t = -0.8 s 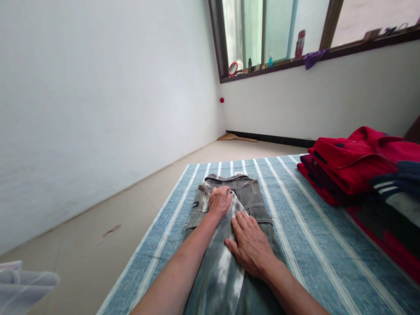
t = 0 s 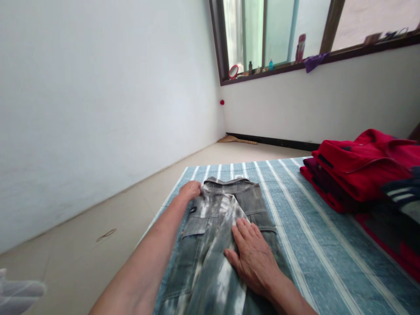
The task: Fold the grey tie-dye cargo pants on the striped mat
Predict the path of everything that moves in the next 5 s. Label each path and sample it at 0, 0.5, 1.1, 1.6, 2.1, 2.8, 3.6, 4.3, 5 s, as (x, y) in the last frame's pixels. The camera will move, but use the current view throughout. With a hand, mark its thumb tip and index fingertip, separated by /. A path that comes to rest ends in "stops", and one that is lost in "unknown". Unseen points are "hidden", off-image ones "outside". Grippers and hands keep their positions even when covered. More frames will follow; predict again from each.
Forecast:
grey tie-dye cargo garment: (226, 261) (227, 258) (230, 252) (232, 253) (232, 254) (231, 259) (231, 257) (233, 257) (233, 260)
left hand: (204, 190)/(201, 192) (203, 186)/(201, 188) (202, 187)/(201, 188) (203, 184)/(201, 187) (202, 187)/(200, 187) (224, 201)/(224, 200) (228, 197)/(223, 196) stops
right hand: (227, 250)/(231, 227) (226, 250)/(231, 226) (237, 202)/(238, 206) unknown

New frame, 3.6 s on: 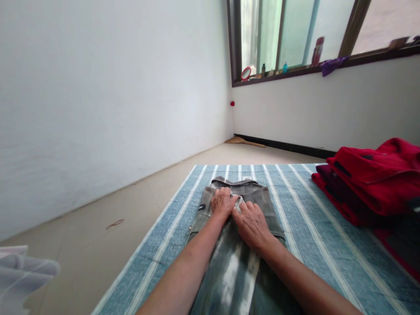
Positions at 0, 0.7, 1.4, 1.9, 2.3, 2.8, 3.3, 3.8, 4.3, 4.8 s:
grey tie-dye cargo garment: (236, 257) (238, 258) (238, 261) (236, 276) (237, 294) (241, 298) (240, 287) (234, 299) (239, 307) outside
left hand: (236, 197)/(231, 196) (236, 196)/(230, 196) (236, 195)/(231, 196) (229, 211)/(229, 208) outside outside outside outside outside outside
right hand: (238, 216)/(235, 215) (235, 216)/(233, 217) (239, 212)/(233, 209) (239, 212)/(232, 207) (235, 215)/(235, 208) (232, 217)/(235, 203) (231, 217)/(236, 203) (228, 217)/(233, 203) (223, 260)/(232, 231) (246, 303)/(248, 262)

